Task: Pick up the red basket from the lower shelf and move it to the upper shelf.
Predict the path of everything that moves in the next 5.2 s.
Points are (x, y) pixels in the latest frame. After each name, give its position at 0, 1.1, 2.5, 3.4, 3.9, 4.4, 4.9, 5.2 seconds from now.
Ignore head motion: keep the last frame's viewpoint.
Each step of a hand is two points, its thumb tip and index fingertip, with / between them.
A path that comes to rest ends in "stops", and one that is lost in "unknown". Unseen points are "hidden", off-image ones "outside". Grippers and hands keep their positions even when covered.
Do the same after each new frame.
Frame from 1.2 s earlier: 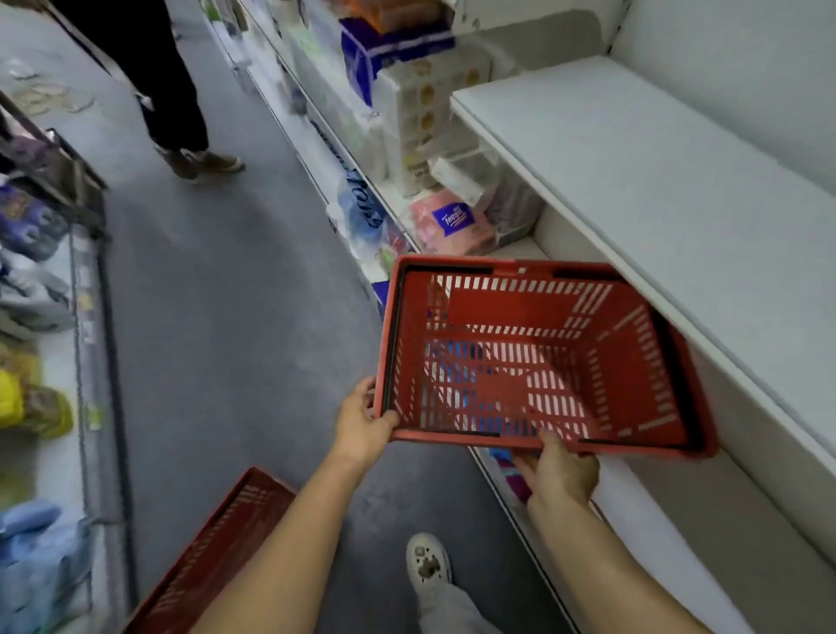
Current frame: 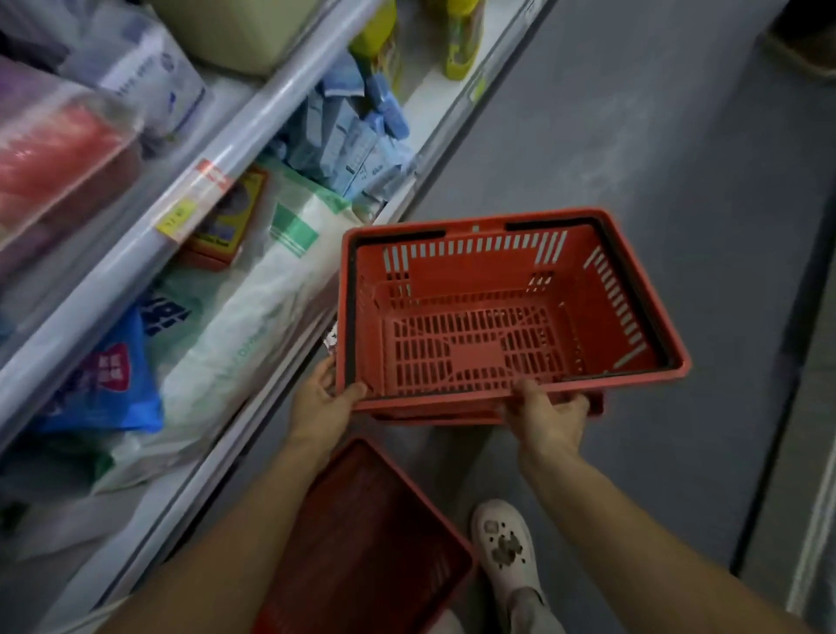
red shopping basket with black handles: (496, 318) (481, 337) outside (319, 625) outside outside hidden hidden
second red shopping basket: (483, 408) (481, 348) outside (326, 627) outside outside hidden hidden
left hand: (359, 395)/(348, 359) (379, 344)/(363, 305) outside outside outside outside unknown
right hand: (516, 387)/(545, 383) (579, 328)/(595, 294) (435, 580)/(410, 515) (399, 523)/(396, 467) (408, 535)/(384, 501) outside/(437, 580) unknown

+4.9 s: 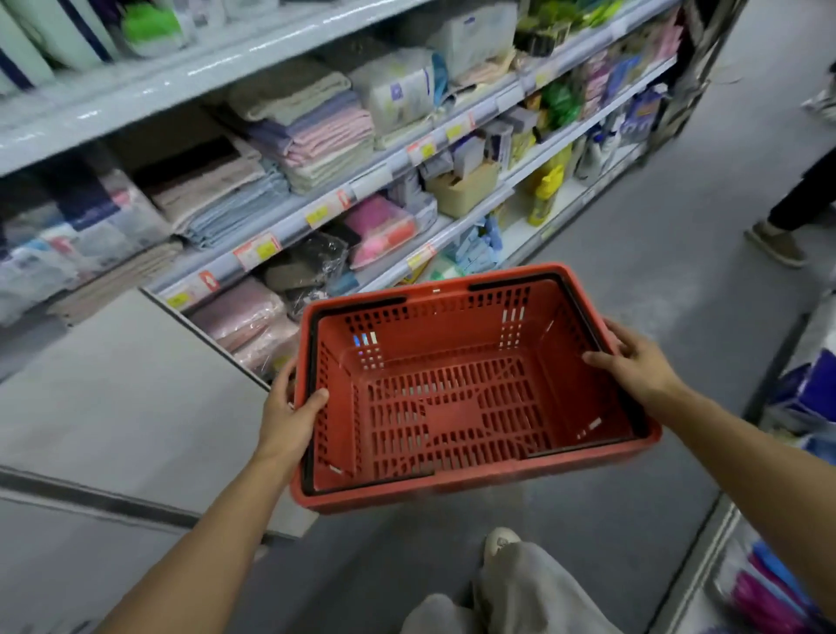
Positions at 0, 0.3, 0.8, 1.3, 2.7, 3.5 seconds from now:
red shopping basket with black handles: (464, 386) (527, 318) (624, 262) (785, 533) hidden hidden
second red shopping basket: (464, 397) (524, 332) (614, 279) (715, 538) hidden hidden
third red shopping basket: hidden hidden (601, 321) (690, 541) hidden hidden
left hand: (325, 392)/(308, 357) (379, 286)/(369, 246) (489, 175)/(493, 133) (657, 216)/(719, 159) unknown
right hand: (586, 359)/(589, 318) (689, 304)/(704, 257) outside unknown

